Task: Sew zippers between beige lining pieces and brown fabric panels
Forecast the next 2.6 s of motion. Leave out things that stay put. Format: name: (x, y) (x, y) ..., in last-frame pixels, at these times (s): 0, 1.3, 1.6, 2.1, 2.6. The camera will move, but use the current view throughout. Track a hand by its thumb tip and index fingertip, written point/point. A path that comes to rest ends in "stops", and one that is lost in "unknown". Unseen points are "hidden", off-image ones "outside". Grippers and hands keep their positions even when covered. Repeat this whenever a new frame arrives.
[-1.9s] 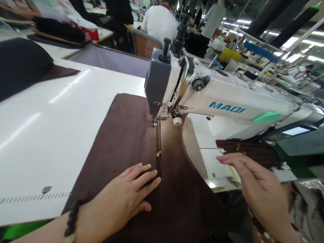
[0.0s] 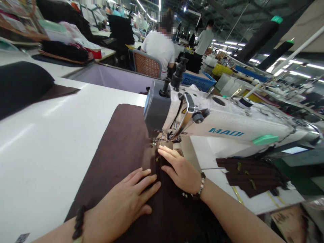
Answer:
brown fabric panel with zipper: (147, 172) (145, 168) (144, 157) (144, 151) (143, 151)
left hand: (155, 209)/(160, 187) (154, 196)/(159, 175) (154, 181)/(159, 164) (154, 169)/(157, 159) (158, 171)/(160, 157)
right hand: (163, 167)/(156, 152) (162, 162)/(157, 150) (161, 153)/(157, 144) (162, 148)/(158, 147) (159, 151)/(158, 150)

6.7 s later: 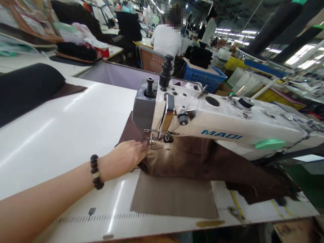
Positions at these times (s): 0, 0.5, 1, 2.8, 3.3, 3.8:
brown fabric panel with zipper: (180, 157) (184, 150) hidden (184, 156) (173, 154) (162, 160)
beige lining piece: (175, 196) (169, 182) (182, 195) hidden hidden hidden
left hand: (143, 154)/(145, 159) (138, 142)/(147, 142) unknown

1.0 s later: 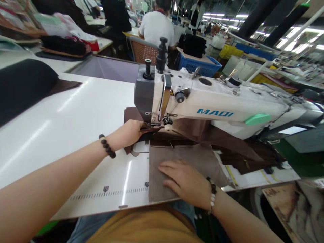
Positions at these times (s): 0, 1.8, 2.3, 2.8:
brown fabric panel with zipper: hidden (183, 138) (172, 138) (163, 144)

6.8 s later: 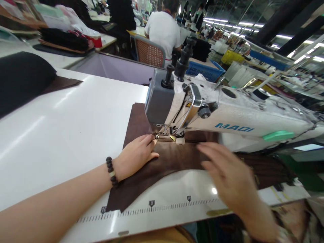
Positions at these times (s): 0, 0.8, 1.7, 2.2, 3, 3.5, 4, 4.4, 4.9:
brown fabric panel with zipper: (162, 150) (159, 152) (159, 153) (159, 152) (160, 148) (160, 146) (174, 180) (165, 181) (161, 177)
left hand: (158, 155)/(156, 144) (157, 155)/(156, 144) (157, 156)/(157, 146) (156, 156)/(155, 148) (156, 151)/(151, 148) (157, 148)/(154, 146) (155, 152)/(156, 150) (155, 165)/(156, 152) (154, 171)/(158, 150)
right hand: (188, 156)/(183, 145) (163, 152)/(160, 139) (163, 152)/(161, 138) (162, 152)/(160, 139) (162, 148)/(161, 137) (166, 144)/(167, 138) (171, 158)/(165, 151) (163, 159)/(159, 147) (163, 159)/(159, 146)

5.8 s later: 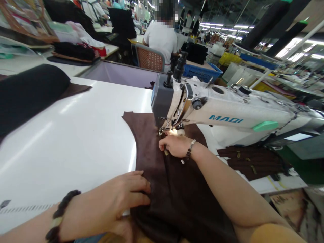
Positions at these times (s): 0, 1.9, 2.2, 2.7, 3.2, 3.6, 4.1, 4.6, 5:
brown fabric panel with zipper: (167, 172) (167, 191) (167, 184) (167, 178) (165, 170) (161, 159) (162, 155) (162, 153) (162, 148)
right hand: (168, 147)/(163, 152) outside/(163, 207) (174, 175)/(164, 161) (167, 160)/(163, 148) (166, 151)/(163, 140) (164, 141)/(162, 133) (167, 146)/(164, 138) (167, 162)/(162, 149) (168, 152)/(162, 141)

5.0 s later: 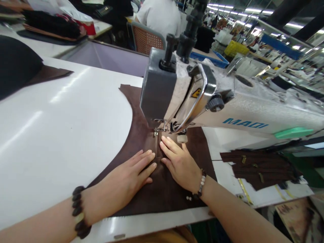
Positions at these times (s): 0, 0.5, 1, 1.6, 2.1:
brown fabric panel with zipper: (158, 152) (157, 139) (158, 136) (160, 136) (172, 158)
left hand: (151, 176)/(158, 166) (154, 155)/(160, 149) (155, 148)/(155, 146) (149, 144)/(154, 141) (156, 161)/(154, 144)
right hand: (165, 157)/(159, 143) (165, 143)/(161, 139) (168, 139)/(167, 141) (169, 142)/(171, 138) (169, 155)/(165, 139)

